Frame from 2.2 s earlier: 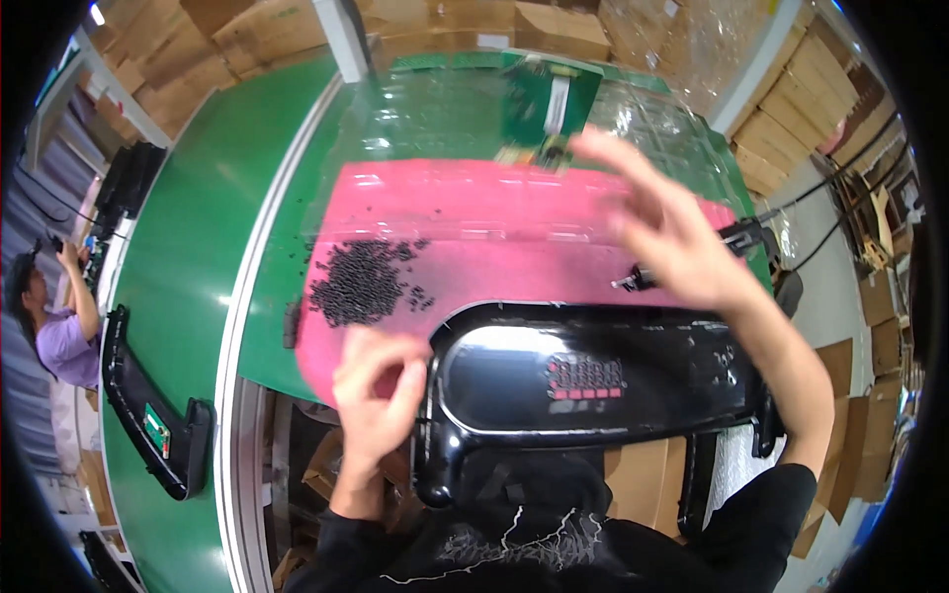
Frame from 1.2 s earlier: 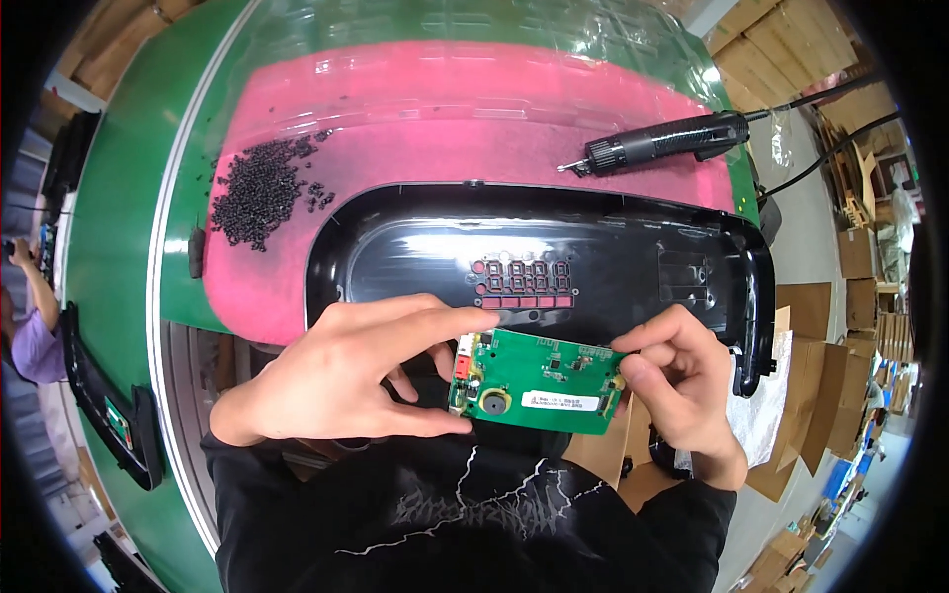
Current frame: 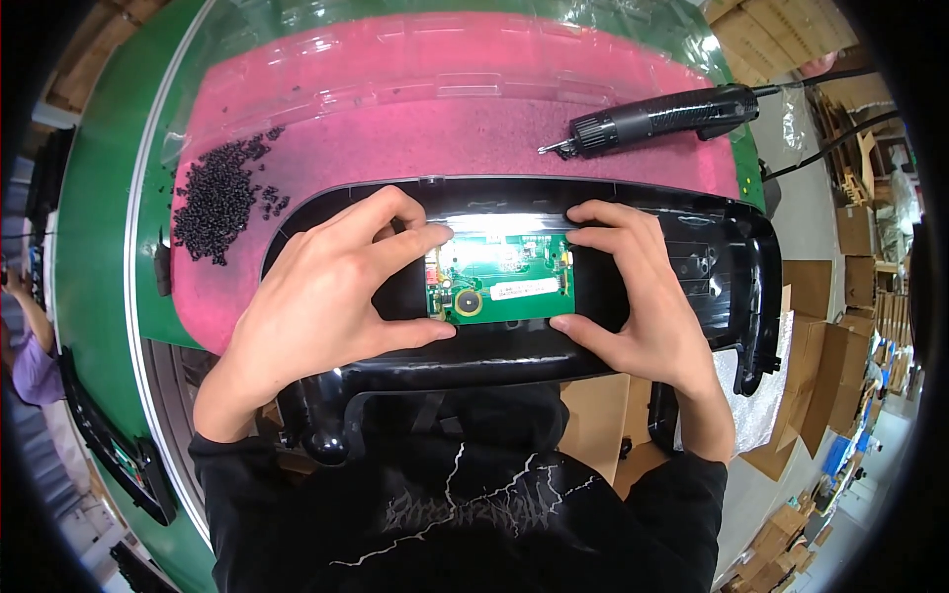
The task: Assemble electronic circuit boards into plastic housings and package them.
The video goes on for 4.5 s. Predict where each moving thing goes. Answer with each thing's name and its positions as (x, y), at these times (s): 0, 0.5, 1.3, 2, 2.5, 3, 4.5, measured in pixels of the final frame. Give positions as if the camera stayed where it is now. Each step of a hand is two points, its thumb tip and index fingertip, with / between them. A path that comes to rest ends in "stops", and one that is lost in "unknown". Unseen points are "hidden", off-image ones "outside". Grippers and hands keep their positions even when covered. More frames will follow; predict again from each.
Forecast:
green circuit board: (500, 279) (499, 275) (504, 272) (479, 229) stops
black electric screwdriver: (657, 119) (657, 119) (657, 119) (632, 44) (651, 175) (671, 255) (651, 129)
left hand: (419, 328)/(434, 238) (418, 321)/(433, 232) (440, 309)/(434, 226) (245, 175)/(249, 169) (407, 236)/(408, 206) (421, 236)/(418, 204) (386, 240)/(432, 218)
right hand: (570, 317)/(583, 240) (568, 316)/(576, 233) (660, 247)/(686, 150) outside unknown

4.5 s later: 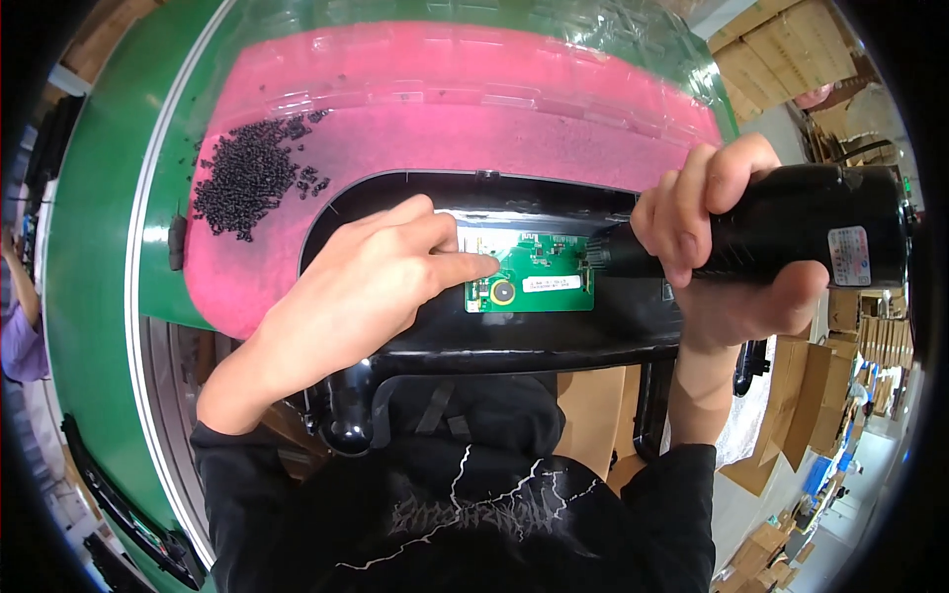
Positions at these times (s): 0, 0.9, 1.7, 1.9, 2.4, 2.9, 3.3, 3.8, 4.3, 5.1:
black electric screwdriver: (749, 230) (722, 318) (713, 279) (715, 235) (676, 172) (673, 157) (716, 288) (718, 363) (719, 368) (584, 308)
left hand: (426, 278)/(481, 258) (484, 283)/(498, 244) (474, 257)/(468, 239) (458, 223)/(458, 215) (461, 220)/(445, 216) (472, 253)/(460, 238) (474, 275)/(465, 256) (489, 309)/(486, 281) (487, 304)/(495, 268) (458, 217)/(474, 204)

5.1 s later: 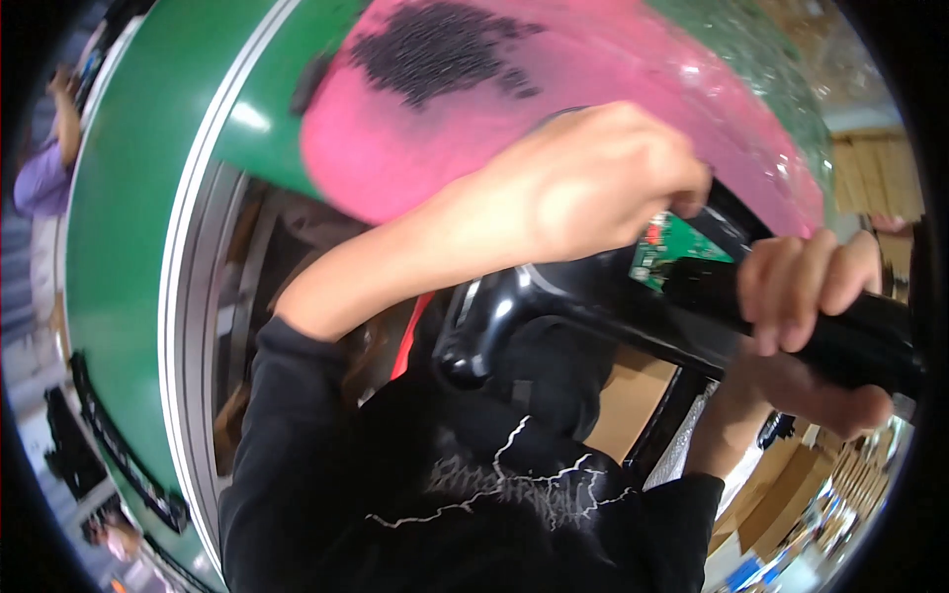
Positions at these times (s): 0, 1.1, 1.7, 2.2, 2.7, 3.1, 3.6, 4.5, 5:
glossy black plastic housing: (660, 267) (660, 267) (660, 267) (660, 267) (660, 267) (660, 267) (661, 285) (96, 155) (63, 279)
green circuit board: (675, 249) (675, 249) (675, 249) (675, 249) (675, 249) (675, 249) (668, 280) hidden hidden
black electric screwdriver: (793, 316) (843, 362) (845, 392) (859, 392) (845, 365) (848, 343) (800, 198) stops
left hand: (659, 197)/(679, 192) (670, 244)/(682, 235) (664, 276)/(669, 254) (636, 345)/(721, 175) (656, 201)/(663, 145) (606, 96)/(563, 57) (438, 338)/(476, 293) (87, 180)/(107, 143) (438, 256)/(437, 257)

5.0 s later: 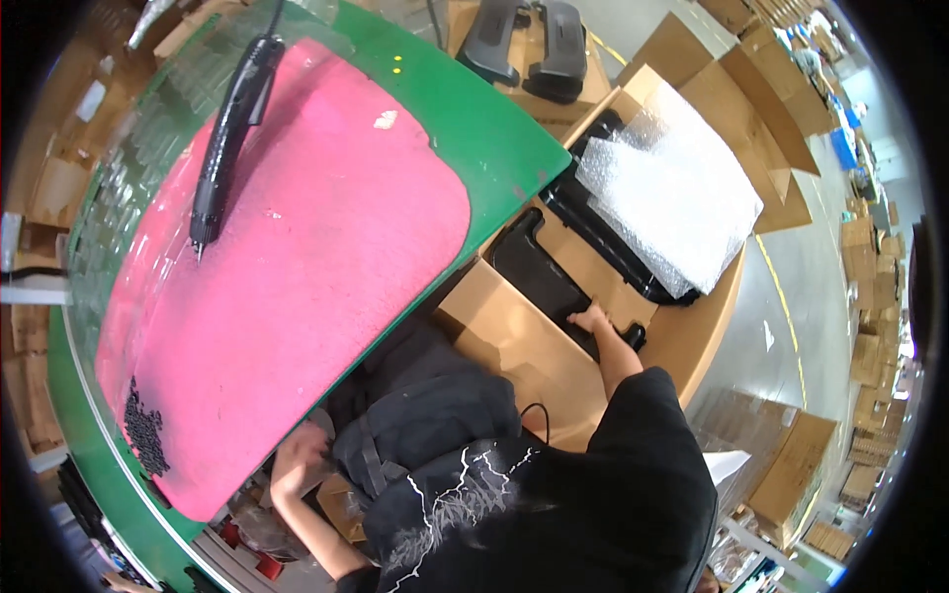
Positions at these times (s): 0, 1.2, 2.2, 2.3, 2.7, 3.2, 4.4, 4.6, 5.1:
glossy black plastic housing: (552, 285) (374, 343) (258, 359) stops
green circuit board: hidden (58, 180) (175, 62) (175, 56) (42, 262) (148, 513) (219, 383) (223, 376) (234, 370)
left hand: (311, 438)/(320, 433) (262, 545)/(266, 528) (218, 482)/(211, 483) (217, 479)/(209, 480) (209, 479)/(188, 468) (235, 504)/(218, 437) (247, 423)/(208, 368) stops
right hand: (568, 319)/(597, 294) (432, 407)/(431, 365) (184, 80)/(181, 71) (181, 77)/(172, 67) (104, 206)/(52, 223) (246, 458)/(176, 408) (309, 347)/(252, 299) (305, 341)/(251, 298) (308, 340)/(252, 301)

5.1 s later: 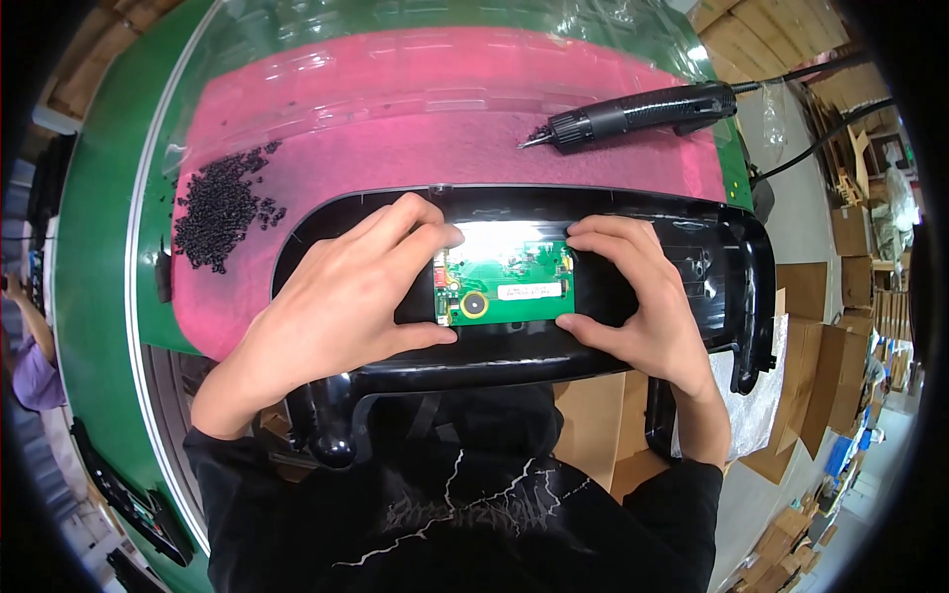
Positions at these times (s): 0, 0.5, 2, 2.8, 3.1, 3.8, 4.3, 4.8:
black electric screwdriver: (638, 116) (638, 116) outside outside (732, 329) (703, 246) (665, 317) (356, 459)
left hand: (429, 331)/(452, 242) (401, 269)/(386, 194) (458, 281)/(473, 253) (448, 287)/(461, 271) (422, 267)/(435, 256) (390, 284)/(452, 267) (402, 272)/(450, 251) (444, 290)/(460, 252)
right hand: (576, 317)/(581, 246) (617, 292)/(639, 185) unknown

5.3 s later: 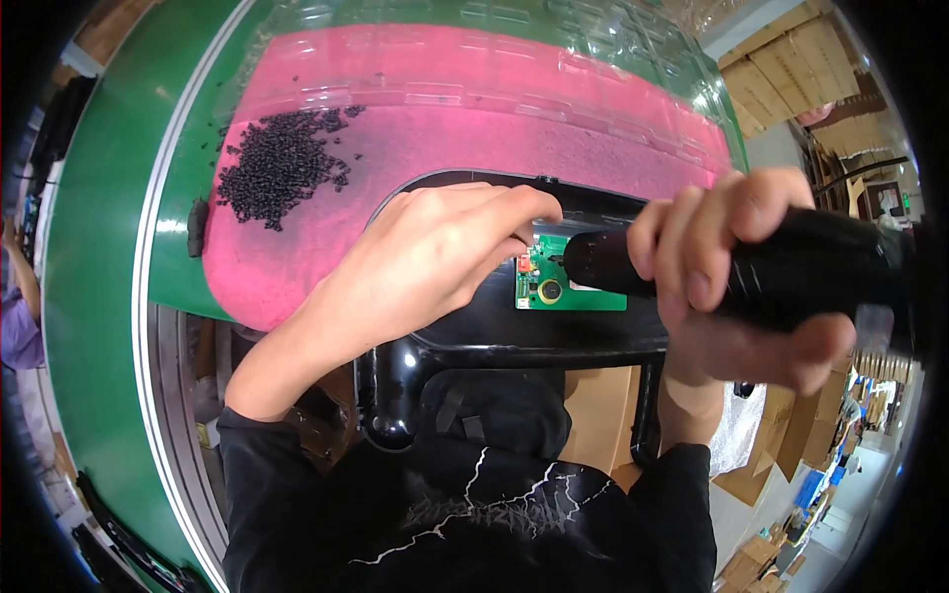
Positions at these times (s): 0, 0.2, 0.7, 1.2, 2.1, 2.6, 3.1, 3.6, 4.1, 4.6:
black electric screwdriver: (741, 270) (736, 247) (720, 201) (745, 299) (743, 328) (716, 312) (725, 326) (773, 343) (780, 297) (795, 290)
left hand: (518, 248)/(542, 216) (514, 238)/(536, 207) (514, 243)/(530, 213) (530, 269)/(557, 230) (528, 262)/(542, 236) (517, 257)/(539, 233) (510, 283)/(544, 248) (534, 351)/(581, 210) (465, 239)/(495, 224) (396, 278)/(360, 266)
right hand: (857, 390)/(753, 207) (845, 294)/(703, 181) (717, 219)/(641, 153) (875, 369)/(813, 255) (831, 424)/(748, 269) (723, 398)/(645, 256) (810, 397)/(702, 253) (862, 440)/(826, 310) (833, 332)/(765, 255) (806, 320)/(736, 236)

